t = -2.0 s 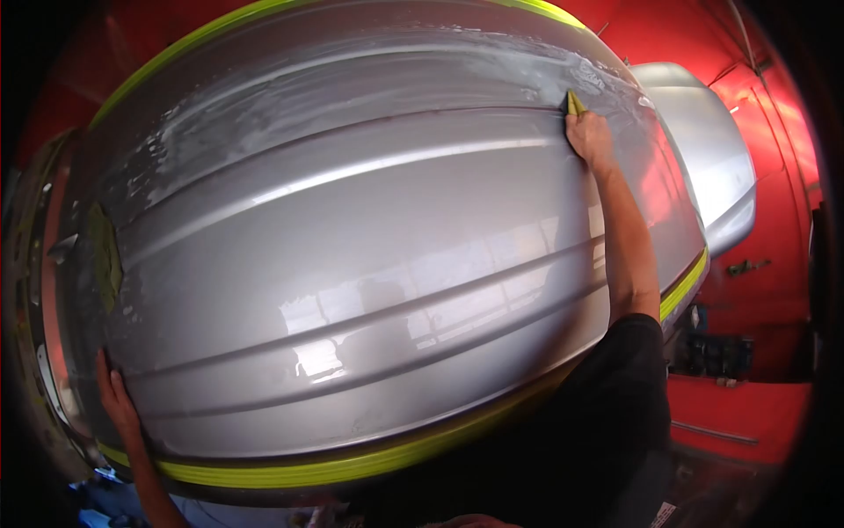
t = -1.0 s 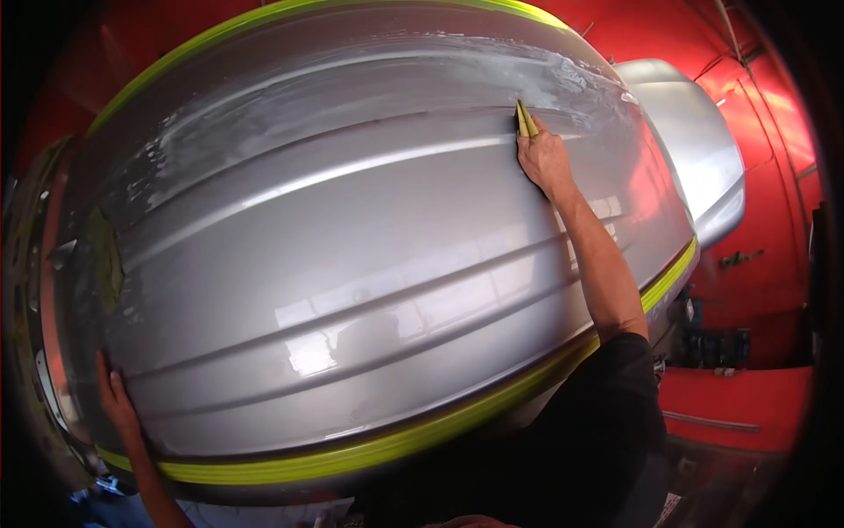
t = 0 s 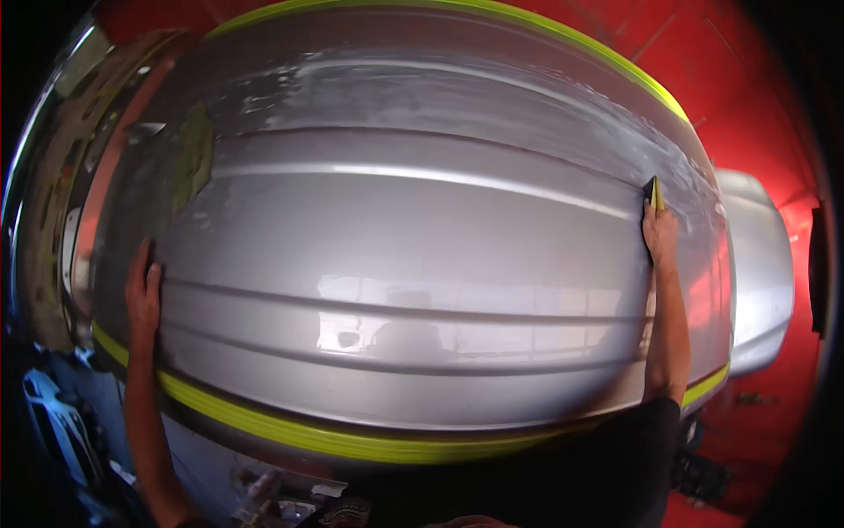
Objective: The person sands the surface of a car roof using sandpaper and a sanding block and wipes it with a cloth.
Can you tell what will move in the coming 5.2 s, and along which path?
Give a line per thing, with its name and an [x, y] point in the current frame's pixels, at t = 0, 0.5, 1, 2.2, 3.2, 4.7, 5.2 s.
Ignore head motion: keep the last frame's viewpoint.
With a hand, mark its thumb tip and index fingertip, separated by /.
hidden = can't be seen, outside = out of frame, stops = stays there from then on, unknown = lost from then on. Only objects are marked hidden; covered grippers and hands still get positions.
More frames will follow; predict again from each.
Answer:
yellow sanding block wrapped in dark sandpaper: [654, 194] [325, 127] [275, 116] [338, 70] [585, 113] [511, 79] [515, 72]
right hand: [649, 202]/[652, 197] [335, 142]/[329, 118] [295, 127]/[296, 107] [340, 89]/[359, 84] [578, 123]/[583, 120] [516, 95]/[526, 95] [516, 84]/[526, 86]

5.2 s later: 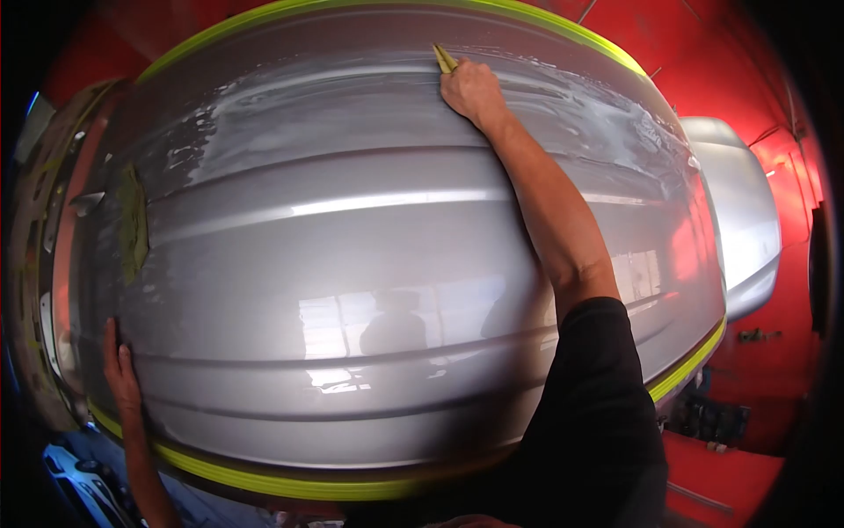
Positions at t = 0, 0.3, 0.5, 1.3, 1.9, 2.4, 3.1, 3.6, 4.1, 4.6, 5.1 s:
yellow sanding block wrapped in dark sandpaper: [444, 59] [557, 74] [460, 60] [503, 52] [490, 52] [417, 45] [405, 79] [436, 73] [296, 97] [239, 118] [219, 141]
right hand: [447, 73]/[459, 72] [544, 86]/[553, 88] [462, 72]/[472, 68] [500, 64]/[510, 70] [485, 63]/[497, 65] [417, 61]/[427, 59] [401, 91]/[392, 67] [433, 85]/[440, 72] [304, 111]/[320, 94] [253, 128]/[248, 109] [227, 152]/[226, 133]

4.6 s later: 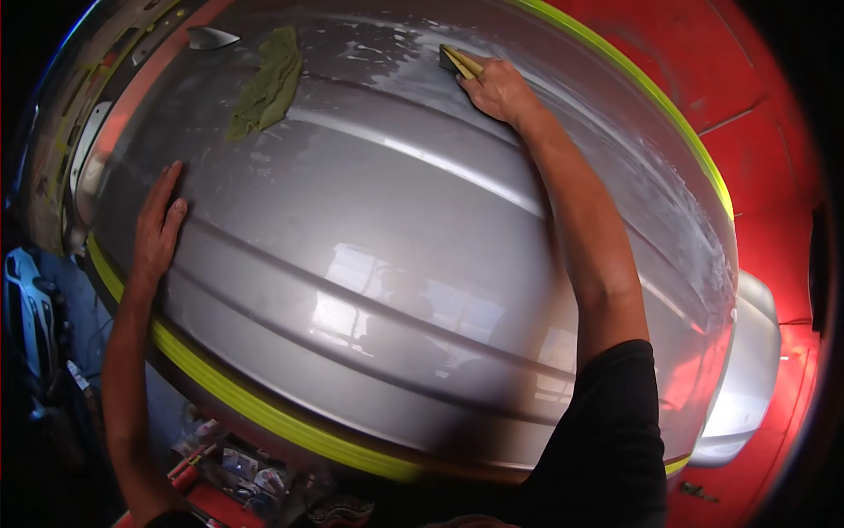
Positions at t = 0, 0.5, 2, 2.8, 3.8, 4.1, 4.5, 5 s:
yellow sanding block wrapped in dark sandpaper: [458, 62] [434, 69] [361, 112] [475, 171] [505, 251] [390, 218] [493, 290] [443, 324]
right hand: [470, 82]/[467, 61] [440, 86]/[440, 67] [367, 125]/[354, 101] [461, 179]/[446, 147] [494, 260]/[479, 223] [389, 229]/[360, 193] [487, 302]/[466, 265] [455, 339]/[419, 307]

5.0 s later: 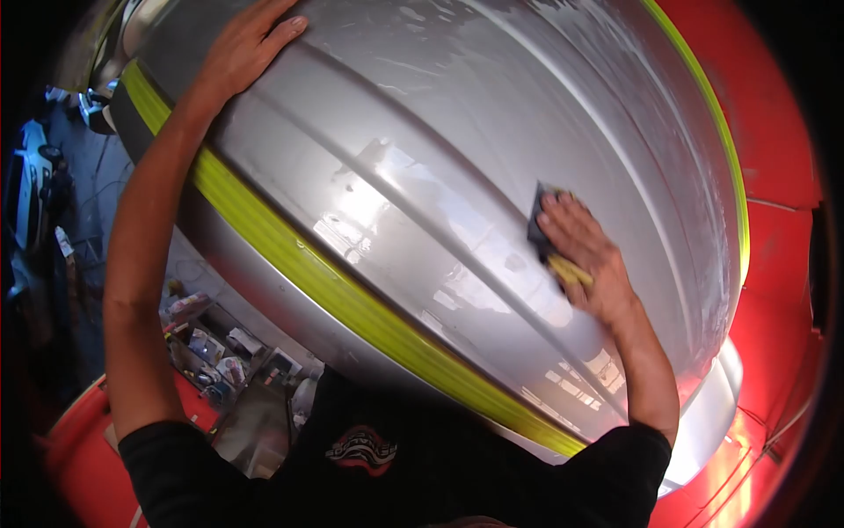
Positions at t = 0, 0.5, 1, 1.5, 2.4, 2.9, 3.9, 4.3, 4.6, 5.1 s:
yellow sanding block wrapped in dark sandpaper: [554, 242] [493, 275] [452, 275] [456, 287] [631, 390] [611, 444] [608, 464] [607, 461] [605, 464] [607, 469]
left hand: [301, 21]/outside [300, 23]/outside [298, 22]/outside [299, 20]/outside [320, 49]/[338, 17] [548, 346]/[592, 301] [588, 427]/[607, 414] [535, 390]/[550, 357] [535, 387]/[538, 352] [543, 392]/[547, 361]
right hand: [554, 260]/[542, 218] [518, 303]/[479, 261] [484, 287]/[441, 247] [482, 303]/[441, 259] [622, 395]/[639, 374] [601, 442]/[623, 432] [605, 463]/[619, 452] [603, 462]/[617, 449] [602, 467]/[619, 454] [606, 477]/[618, 457]

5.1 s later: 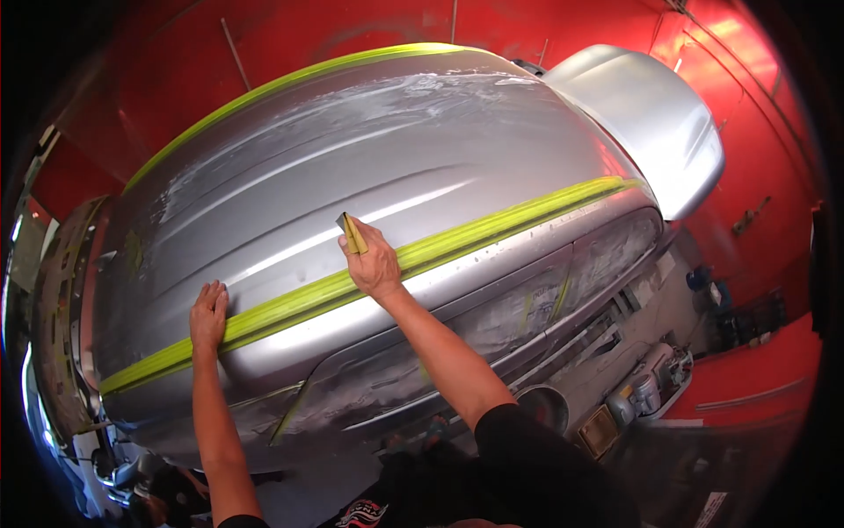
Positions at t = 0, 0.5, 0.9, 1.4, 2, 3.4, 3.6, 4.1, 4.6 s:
yellow sanding block wrapped in dark sandpaper: [352, 234] [350, 228] [358, 222] hidden hidden [351, 227] [427, 303] [532, 404] [544, 439]
left hand: [224, 291]/[222, 284] [218, 297]/[217, 300] [212, 301]/[212, 304] [148, 468]/[144, 420] [165, 479]/[168, 436] [232, 312]/[223, 295] [228, 315]/[222, 304] [223, 313]/[220, 310] [201, 312]/[196, 304]
right hand: [342, 237]/[348, 221] [338, 233]/[352, 229] [341, 230]/[359, 233] [342, 230]/[366, 237] [332, 233]/[354, 242] [343, 236]/[348, 231] [374, 267]/[371, 265] [524, 404]/[527, 405] [540, 440]/[541, 446]

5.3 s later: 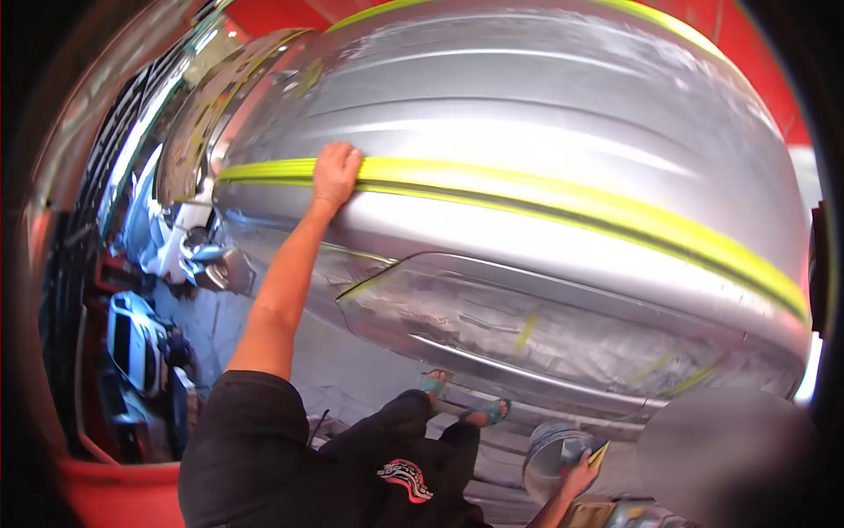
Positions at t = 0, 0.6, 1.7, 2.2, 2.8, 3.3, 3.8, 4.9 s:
yellow sanding block wrapped in dark sandpaper: [596, 457] [441, 147] [429, 135] [433, 135] [431, 139] stops
olive green cloth: [309, 77] [309, 77] [311, 65] [410, 20] [479, 43] [279, 103] [333, 93] [344, 114]
left hand: [357, 152]/[353, 156] [350, 150]/[342, 156] [319, 72]/[305, 68] [427, 36]/[425, 28] [453, 59]/[465, 51] [279, 119]/[279, 114] [340, 121]/[341, 112] [352, 128]/[355, 124]
right hand: [586, 451]/[595, 444] [434, 151]/[452, 122] [427, 146]/[433, 119] [430, 146]/[439, 118] [430, 146]/[435, 123] [426, 145]/[429, 125] [430, 146]/[435, 129] [418, 146]/[433, 132]

